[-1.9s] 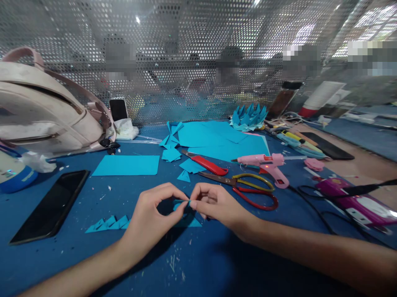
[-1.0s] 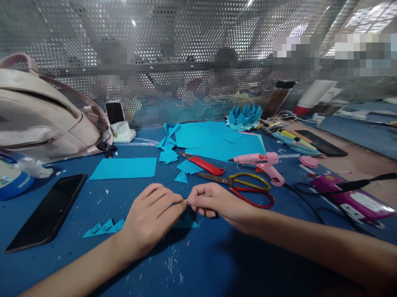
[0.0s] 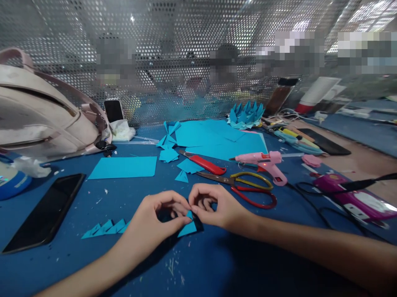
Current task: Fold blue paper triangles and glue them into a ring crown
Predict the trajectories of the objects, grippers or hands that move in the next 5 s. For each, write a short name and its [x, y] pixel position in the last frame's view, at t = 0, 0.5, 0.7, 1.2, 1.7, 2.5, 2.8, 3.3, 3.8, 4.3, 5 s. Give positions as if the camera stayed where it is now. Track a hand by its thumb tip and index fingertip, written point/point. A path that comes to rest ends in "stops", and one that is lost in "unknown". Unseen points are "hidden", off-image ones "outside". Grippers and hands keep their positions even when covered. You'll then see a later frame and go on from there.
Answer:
folded blue paper triangle: [190, 215] [185, 208] [187, 205] [188, 208] [187, 209] [186, 212] [187, 213] [186, 211] [186, 210] [187, 214] [186, 211]
left hand: [189, 218]/[191, 212] [185, 207]/[184, 204] [182, 210]/[184, 205] [181, 210]/[185, 213] [180, 210]/[180, 215] [183, 212]/[181, 217] [183, 213]/[182, 222] [179, 208]/[179, 222] [184, 210]/[182, 215] [184, 214]/[182, 216] [177, 234]/[183, 227]
right hand: [191, 210]/[193, 210] [185, 216]/[190, 209] [187, 207]/[193, 204] [187, 208]/[195, 204] [188, 209]/[196, 207] [190, 209]/[193, 210] [190, 211]/[193, 212] [189, 209]/[193, 211] [189, 210]/[194, 209] [190, 214]/[192, 214] [187, 210]/[191, 203]

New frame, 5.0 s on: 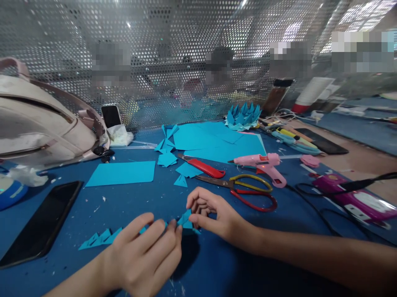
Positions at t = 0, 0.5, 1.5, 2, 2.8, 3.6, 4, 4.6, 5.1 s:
chain of blue paper triangles: [110, 238] [110, 238] [112, 237] [113, 232] [117, 218] [130, 202] [133, 198] [134, 197] [142, 199]
left hand: [175, 244]/[181, 235] [189, 241]/[191, 236] [173, 218]/[172, 222] [174, 218]/[175, 220] [177, 216]/[181, 212] [174, 220]/[177, 219] [175, 220]/[177, 218] [175, 219]/[175, 221] [181, 227]/[185, 220]
right hand: [186, 217]/[190, 209] [187, 215]/[192, 211] [189, 207]/[192, 209] [191, 212]/[192, 214] [190, 211]/[190, 212] [188, 213]/[189, 214] [188, 218]/[189, 217] stops

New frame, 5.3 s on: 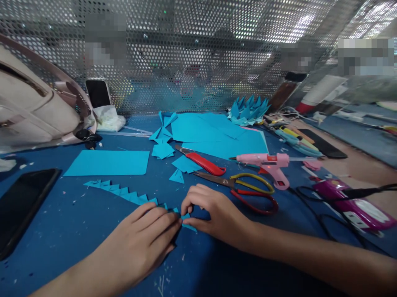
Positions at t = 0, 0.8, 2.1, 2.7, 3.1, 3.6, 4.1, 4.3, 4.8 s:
folded blue paper triangle: [189, 224] [187, 223] [199, 232] stops
chain of blue paper triangles: [134, 197] [125, 195] [132, 204] stops
pink hot glue gun: [269, 163] [269, 163] hidden [271, 180] [242, 215] [231, 212] [227, 211] [229, 210] [231, 213]
left hand: [176, 238]/[185, 226] [169, 227]/[179, 220] outside/[220, 268] outside/[215, 261] outside/[215, 260] outside/[214, 258] outside/[214, 257] stops

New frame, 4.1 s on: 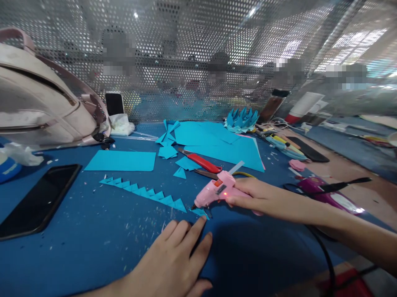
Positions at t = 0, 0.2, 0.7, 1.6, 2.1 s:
right hand: [225, 198]/[231, 207] [227, 198]/[235, 208] [229, 198]/[225, 205] [226, 200]/[216, 203] [228, 200]/[219, 201]

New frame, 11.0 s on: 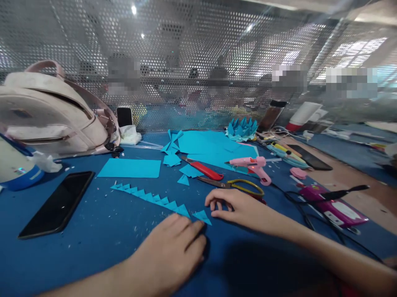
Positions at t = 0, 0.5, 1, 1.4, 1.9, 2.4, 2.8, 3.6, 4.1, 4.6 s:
folded blue paper triangle: [202, 216] [202, 219] [201, 211] [189, 193] [187, 194] [186, 199] [185, 199] [183, 201] stops
chain of blue paper triangles: [150, 198] [136, 193] [134, 193] [134, 191] [132, 187] stops
left hand: [202, 248]/[205, 237] [179, 216]/[177, 208] [174, 209]/[176, 206] [176, 203]/[175, 201] [173, 197]/[172, 195] [173, 196]/[172, 196] [173, 194]/[171, 195] [173, 194]/[171, 194] [174, 196]/[172, 196] [175, 197]/[173, 197]
right hand: [211, 213]/[207, 209] [205, 227]/[206, 216] [202, 224]/[203, 212] [189, 199]/[193, 196] [188, 193]/[189, 191] [186, 199]/[187, 197] [185, 201]/[185, 197] [184, 203]/[183, 198] [183, 205]/[184, 202] [183, 202]/[183, 202]

